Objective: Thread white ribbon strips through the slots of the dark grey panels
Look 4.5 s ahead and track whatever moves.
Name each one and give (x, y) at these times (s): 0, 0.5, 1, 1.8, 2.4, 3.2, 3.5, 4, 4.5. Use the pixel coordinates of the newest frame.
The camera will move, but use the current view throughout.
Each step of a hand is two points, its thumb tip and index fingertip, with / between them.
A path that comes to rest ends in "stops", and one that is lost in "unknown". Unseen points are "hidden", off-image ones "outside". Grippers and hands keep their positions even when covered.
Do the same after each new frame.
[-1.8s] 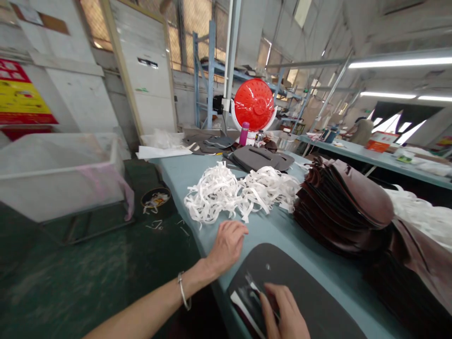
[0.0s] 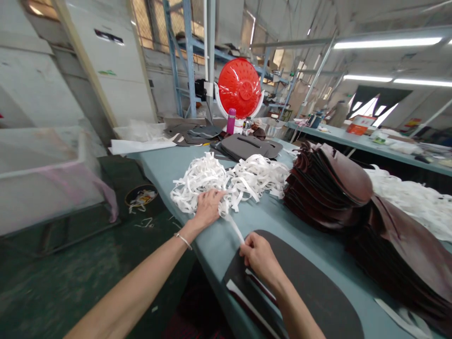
white ribbon strip: (234, 227) (254, 255) (252, 250) (294, 319) (285, 330) (281, 311) (281, 310) (282, 312) (288, 313)
left hand: (217, 206)/(227, 196) (220, 213)/(229, 197) (240, 238)/(250, 237) (291, 310)/(284, 313) (258, 289)/(252, 295) (245, 265)/(243, 269) (244, 264)/(243, 268) (244, 263)/(243, 263) (249, 293)/(260, 278)
right hand: (244, 249)/(245, 250) (281, 288)/(286, 289) (258, 263)/(258, 268) (290, 321)/outside outside outside outside outside outside

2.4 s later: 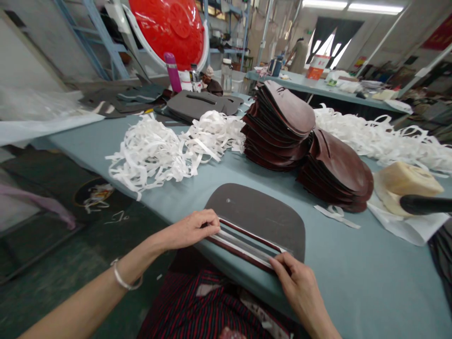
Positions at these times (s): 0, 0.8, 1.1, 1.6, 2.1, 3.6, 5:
white ribbon strip: (245, 245) (244, 234) (244, 234) (245, 235) (249, 234) (239, 216) (253, 236)
left hand: (219, 227)/(216, 233) (210, 214)/(210, 217) (209, 214)/(210, 217) (210, 213)/(210, 214) (217, 232)/(225, 219) (219, 215)/(223, 204) (216, 214)/(221, 203)
right hand: (272, 257)/(273, 270) (277, 253)/(279, 264) (277, 253)/(279, 262) (279, 251)/(280, 262) (282, 252)/(283, 262) (261, 232)/(258, 235) (226, 212)/(221, 211)

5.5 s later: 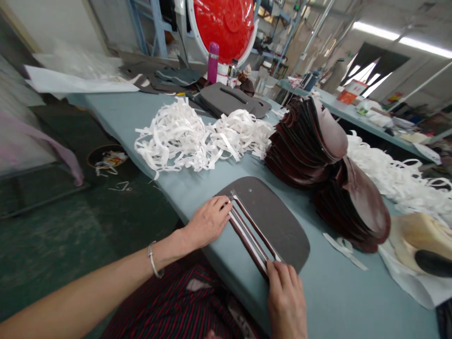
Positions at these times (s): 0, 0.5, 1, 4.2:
dark grey slotted panel: (265, 224) (265, 224) (265, 224) outside
right hand: (274, 277)/(266, 265) (248, 237)/(245, 230) (277, 281)/(268, 270) outside

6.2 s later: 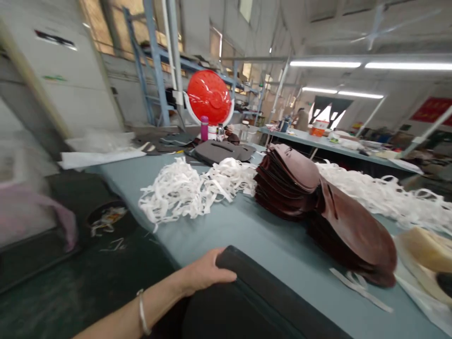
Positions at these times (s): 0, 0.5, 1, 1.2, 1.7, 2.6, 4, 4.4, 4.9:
dark grey slotted panel: (258, 306) (255, 322) outside outside stops
white ribbon strip: hidden hidden (220, 204) (221, 210) (244, 248) (263, 268) (281, 288) (276, 285) (276, 284)
left hand: (238, 283)/(244, 269) (234, 226)/(233, 216) (226, 214)/(226, 211) (227, 222)/(225, 220) (227, 193)/(222, 191) (295, 328)/(292, 324) (242, 253)/(235, 258) (242, 254)/(232, 258) (243, 253)/(236, 250)

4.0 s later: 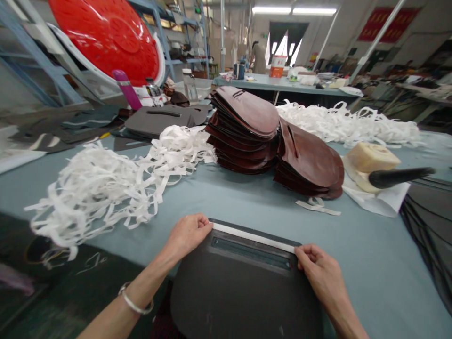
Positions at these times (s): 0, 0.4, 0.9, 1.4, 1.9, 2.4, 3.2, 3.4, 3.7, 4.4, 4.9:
white ribbon strip: (253, 237) (248, 236) (247, 235) (247, 234) (257, 243) (245, 236) (250, 240) (254, 242) (255, 242) (259, 245) (251, 243)
left hand: (210, 223)/(205, 230) (211, 223)/(204, 231) (211, 223)/(205, 222) (216, 239)/(222, 228) (211, 237)/(216, 219) (214, 239)/(219, 225) (200, 237)/(212, 226) (205, 254)/(216, 240) (204, 259)/(211, 241) (223, 246)/(229, 231) (219, 252)/(225, 231)
right hand: (294, 246)/(295, 258) (298, 248)/(298, 257) (303, 251)/(300, 249) (253, 239)/(255, 238) (221, 229)/(213, 226) (279, 259)/(265, 249) (242, 247)/(232, 235) (243, 247)/(233, 235) (243, 247)/(233, 234) (241, 247)/(234, 235) (285, 271)/(278, 257)

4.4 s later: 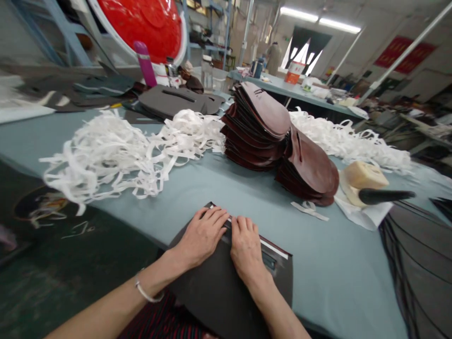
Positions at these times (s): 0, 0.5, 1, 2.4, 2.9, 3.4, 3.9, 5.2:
dark grey slotted panel: (226, 278) (226, 278) (205, 247) (230, 275) stops
white ribbon strip: (256, 235) (249, 232) (229, 219) (247, 227) stops
left hand: (225, 229)/(232, 217) (221, 233)/(229, 216) (152, 199)/(152, 189) (220, 236)/(216, 244) (213, 226)/(215, 230) (206, 230)/(205, 232) (204, 225)/(204, 228) (225, 258)/(229, 236)
right hand: (241, 233)/(235, 222) (276, 260)/(271, 248) (224, 222)/(221, 217) (254, 252)/(257, 263) (278, 264)/(271, 259) (272, 265)/(273, 273) (274, 261)/(273, 269) (280, 264)/(278, 270)

